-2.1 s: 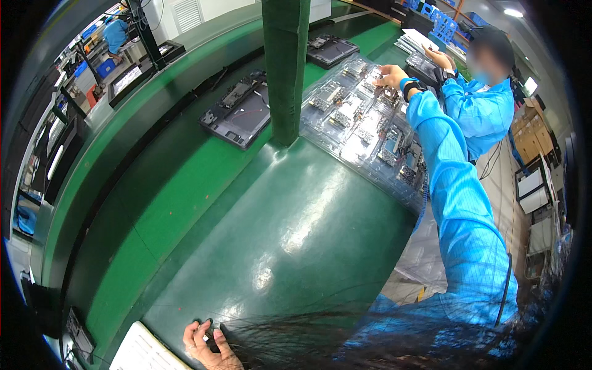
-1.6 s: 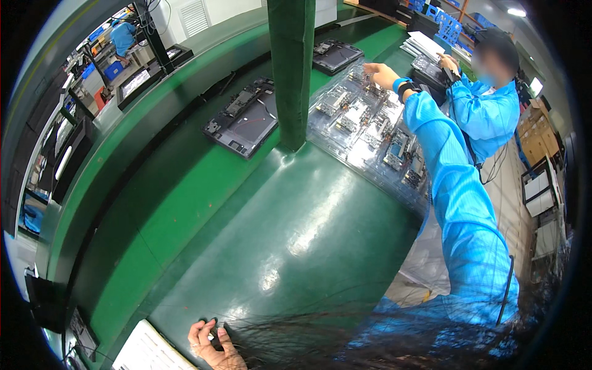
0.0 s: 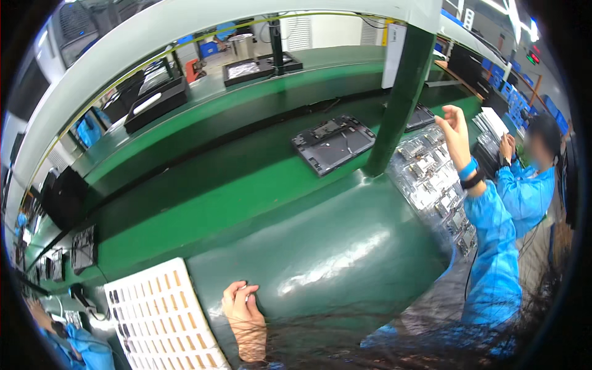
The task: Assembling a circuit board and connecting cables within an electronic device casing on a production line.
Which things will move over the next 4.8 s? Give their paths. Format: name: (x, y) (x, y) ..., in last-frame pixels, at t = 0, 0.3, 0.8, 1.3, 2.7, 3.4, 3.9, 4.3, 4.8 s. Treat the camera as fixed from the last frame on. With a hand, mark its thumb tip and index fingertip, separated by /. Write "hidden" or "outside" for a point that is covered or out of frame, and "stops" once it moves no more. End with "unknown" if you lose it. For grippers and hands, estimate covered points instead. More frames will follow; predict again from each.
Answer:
dark gray tablet casing: (333, 144) (333, 144) (337, 134) (316, 135) (311, 272) stops
blue circuit board with silver shields: (326, 130) (326, 130) (326, 130) (326, 130) (326, 130) (342, 250) (339, 257) (340, 256) (344, 256)
left hand: (250, 301)/(252, 291) (259, 295)/(260, 284) (269, 283)/(268, 275) (272, 285)/(271, 274) (246, 280)/(252, 273) (285, 273)/(285, 270) (287, 275)/(290, 270) (295, 279)/(296, 273) (298, 279)/(294, 271)
right hand: (432, 121)/(438, 112) (333, 145)/(336, 115) (346, 121)/(370, 120) (334, 129)/(353, 126) (337, 220)/(336, 201) (341, 229)/(342, 228) (341, 242)/(338, 231) (341, 249)/(336, 235) (344, 241)/(340, 227)

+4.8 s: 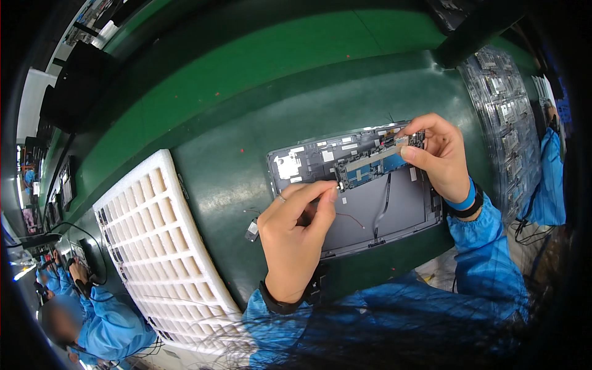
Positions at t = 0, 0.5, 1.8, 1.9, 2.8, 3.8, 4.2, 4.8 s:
blue circuit board with silver shields: (379, 160) (377, 160) (370, 161) (369, 163) (370, 168) (389, 143) (394, 141) (385, 145)
small black speaker with wire: (306, 216) (311, 215) hidden hidden hidden (312, 183) (312, 183) hidden
left hand: (331, 196)/(327, 183) (332, 192)/(327, 181) (332, 192)/(328, 184) (332, 191)/(329, 183) (332, 189)/(329, 185) (332, 197)/(325, 177) (333, 214)/(326, 202) (336, 194)/(336, 185)
right hand: (406, 151)/(403, 127) (403, 152)/(402, 129) (402, 152)/(401, 129) (403, 153)/(401, 129) (403, 151)/(403, 129) (404, 137)/(404, 114) stops

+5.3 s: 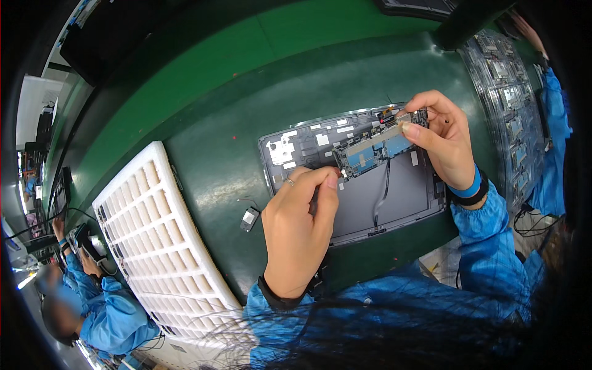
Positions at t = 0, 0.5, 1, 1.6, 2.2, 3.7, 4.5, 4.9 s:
blue circuit board with silver shields: (381, 135) (381, 144) (381, 145) (380, 148) (380, 149) (376, 153) (370, 149) (372, 154)
small black speaker with wire: hidden (305, 170) (290, 170) stops
left hand: (331, 180)/(330, 175) (333, 182)/(332, 177) (332, 183)/(330, 178) (331, 183)/(327, 177) (332, 182)/(328, 178) (329, 185)/(331, 184) (329, 187)/(330, 187) (327, 188)/(328, 189)

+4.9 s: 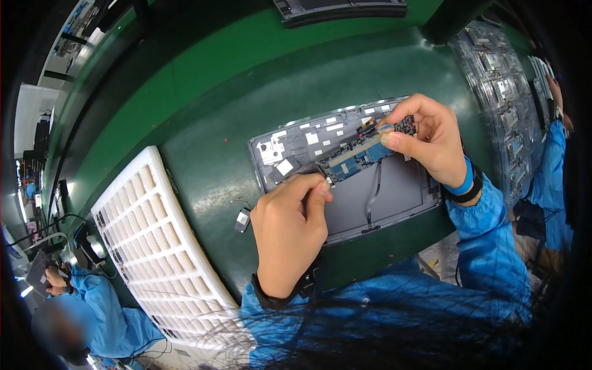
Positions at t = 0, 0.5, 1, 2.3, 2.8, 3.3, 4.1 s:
dark gray tablet casing: (347, 180) (347, 180) (326, 152) (269, 3) stops
dark gray tablet casing: (339, 10) (339, 10) outside (471, 96) (368, 140) (348, 175) (348, 175)
blue circuit board with silver shields: (365, 152) outside stops
blue circuit board with silver shields: hidden outside outside outside outside outside (360, 127)
small black speaker with wire: (284, 168) (279, 169) (256, 155) hidden hidden hidden hidden
small black speaker with wire: (242, 220) (242, 220) hidden hidden hidden (223, 176) (278, 168)
left hand: (319, 188)/(320, 188) (316, 183)/(312, 182) (306, 191)/(314, 171) (213, 151)/(189, 130) (229, 166)/(222, 150) (241, 158)/(231, 159) (246, 144)/(258, 131)
right hand: (387, 140)/(385, 119) (390, 61)/(386, 53) (344, 0)/(364, 1) (452, 86)/(439, 71) (420, 151)/(423, 125) (389, 80)/(386, 45) (375, 136)/(367, 100)

